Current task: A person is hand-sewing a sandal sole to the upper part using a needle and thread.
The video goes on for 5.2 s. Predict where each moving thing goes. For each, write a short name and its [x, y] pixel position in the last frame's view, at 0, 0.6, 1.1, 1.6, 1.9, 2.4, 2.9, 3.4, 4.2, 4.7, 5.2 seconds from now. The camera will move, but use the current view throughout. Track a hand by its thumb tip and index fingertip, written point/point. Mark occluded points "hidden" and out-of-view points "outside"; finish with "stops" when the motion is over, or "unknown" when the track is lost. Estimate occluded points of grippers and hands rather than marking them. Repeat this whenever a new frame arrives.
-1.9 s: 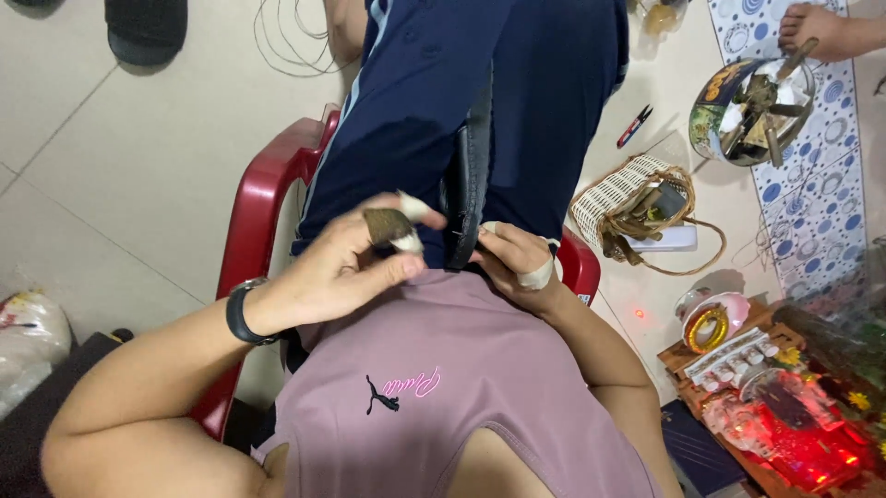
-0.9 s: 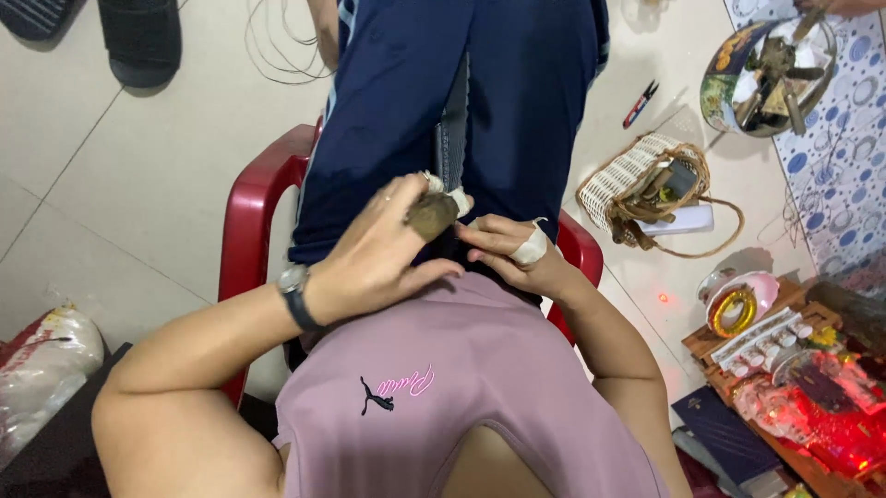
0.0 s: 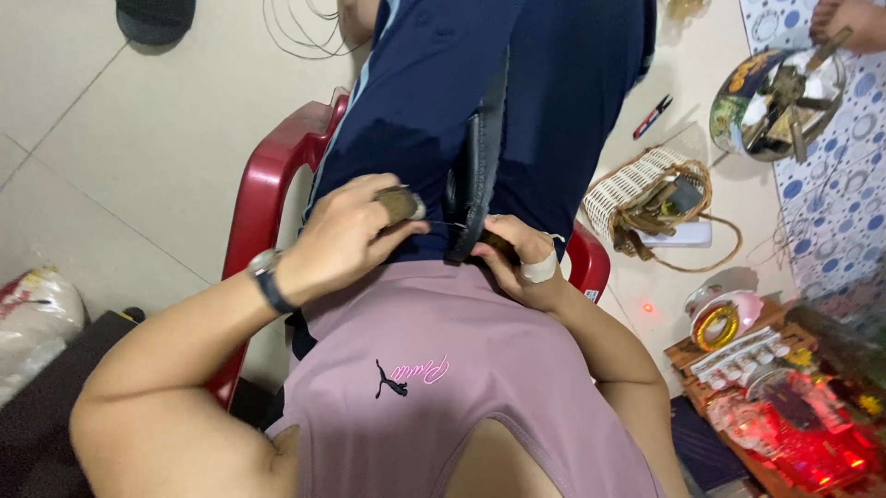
black slide sandal: [479, 166] [475, 167] [487, 149] [487, 138] [491, 148] [487, 165] [485, 163] [482, 159] [483, 142] stops
wooden-handled sewing awl: [493, 241] [481, 240] [491, 243] [499, 245] [503, 247] [621, 267] [514, 215] [513, 218] hidden hidden hidden
thin dark sewing thread: [438, 223] [444, 232] [463, 230] [480, 228] [490, 227] [497, 214] [505, 198] [491, 195] hidden hidden hidden
left hand: [434, 232]/[423, 218] [446, 247]/[444, 221] [480, 247]/[485, 211] [470, 248]/[490, 201] [476, 247]/[499, 200] [487, 256]/[479, 189] [423, 260]/[430, 281] [264, 118]/[276, 142] [466, 250]/[467, 159] [462, 252]/[461, 184] [468, 255]/[465, 194]
right hand: [468, 246]/[478, 218] [474, 248]/[474, 223] [503, 254]/[479, 226] [538, 256]/[519, 223] [503, 249]/[502, 214] [646, 264]/[630, 248] [487, 214]/[474, 190] [486, 214]/[473, 187] [496, 242]/[477, 218] [492, 241]/[465, 218] [474, 228]/[457, 203]

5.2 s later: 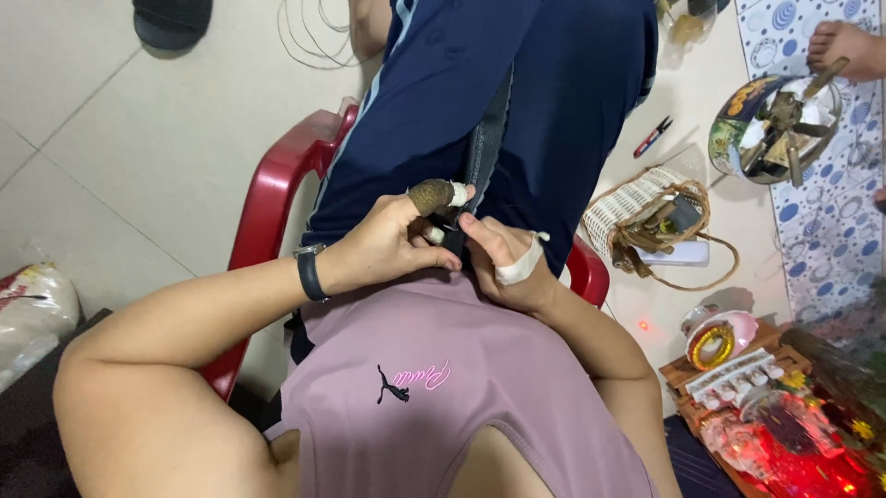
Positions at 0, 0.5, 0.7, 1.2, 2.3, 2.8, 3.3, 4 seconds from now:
black slide sandal: [483, 163] [482, 173] [480, 168] [478, 163] [477, 174] [480, 166] [482, 181] [480, 177]
left hand: [469, 268]/[468, 209] [471, 271]/[470, 213] [469, 268]/[464, 208] [465, 275]/[463, 225] [424, 223]/[416, 205] [463, 268]/[466, 223] [443, 235]/[428, 221] [442, 254]/[446, 226]
right hand: [475, 242]/[459, 217] [491, 264]/[479, 238] [494, 263]/[473, 235] [495, 262]/[470, 234] [495, 259]/[470, 231] [485, 255]/[467, 225] [470, 263]/[481, 232] [486, 261]/[479, 238]

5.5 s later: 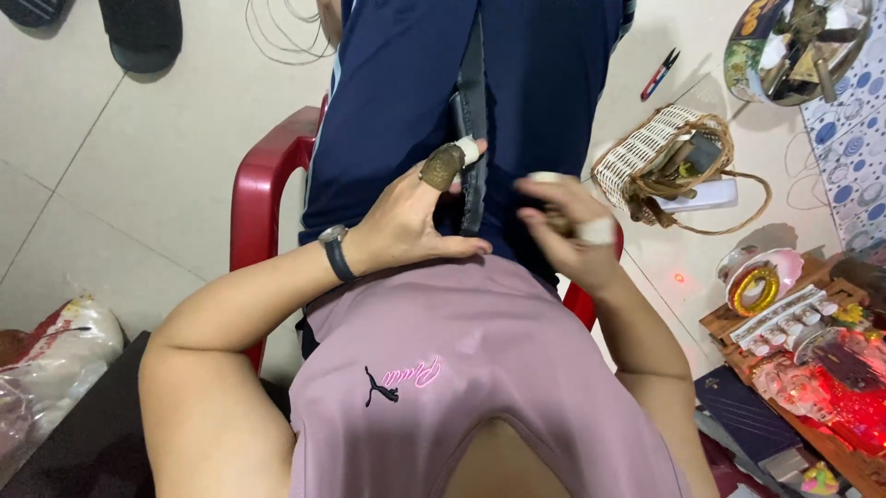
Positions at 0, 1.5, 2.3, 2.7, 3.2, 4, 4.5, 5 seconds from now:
black slide sandal: [469, 138] [469, 136] [469, 135] [471, 133] [469, 133] [475, 118] [491, 92] [501, 112]
wooden-handled sewing awl: [556, 221] [719, 182] [553, 242] hidden hidden hidden [514, 214] [561, 237]
thin dark sewing thread: hidden [519, 181] [521, 167] [515, 181] [507, 228] hidden hidden hidden
left hand: [498, 254]/[481, 155] [486, 242]/[486, 169] [494, 243]/[484, 175] [495, 244]/[482, 178] [489, 248]/[476, 183] [494, 253]/[483, 197] [512, 217]/[520, 159] [513, 240]/[510, 203]
right hand: [524, 212]/[528, 191] [686, 144]/[711, 130] [564, 207]/[548, 226] [509, 237]/[507, 215] [515, 246]/[502, 248] [503, 199]/[504, 157] [492, 219]/[483, 194] [560, 246]/[554, 214]

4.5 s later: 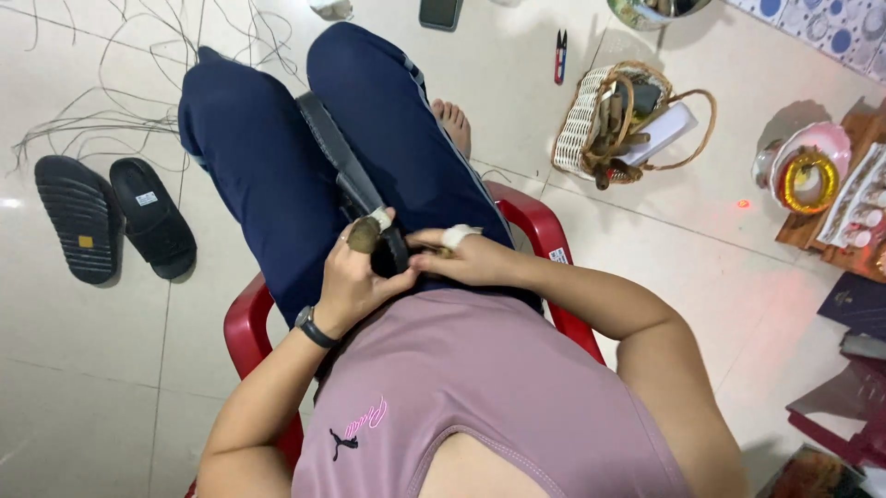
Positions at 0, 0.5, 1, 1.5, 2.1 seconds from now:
black slide sandal: [352, 180] [371, 188] [367, 187] [362, 189] [377, 185]
wooden-handled sewing awl: [436, 252] [478, 252] [462, 247] [456, 243] [466, 239]
left hand: [420, 260]/[392, 216] [436, 275]/[417, 248] [429, 276]/[390, 218] [438, 279]/[390, 224] [439, 277]/[410, 251]
right hand: [415, 266]/[404, 249] [487, 258]/[458, 238] [464, 260]/[428, 251] [465, 252]/[433, 243] [461, 253]/[452, 235]

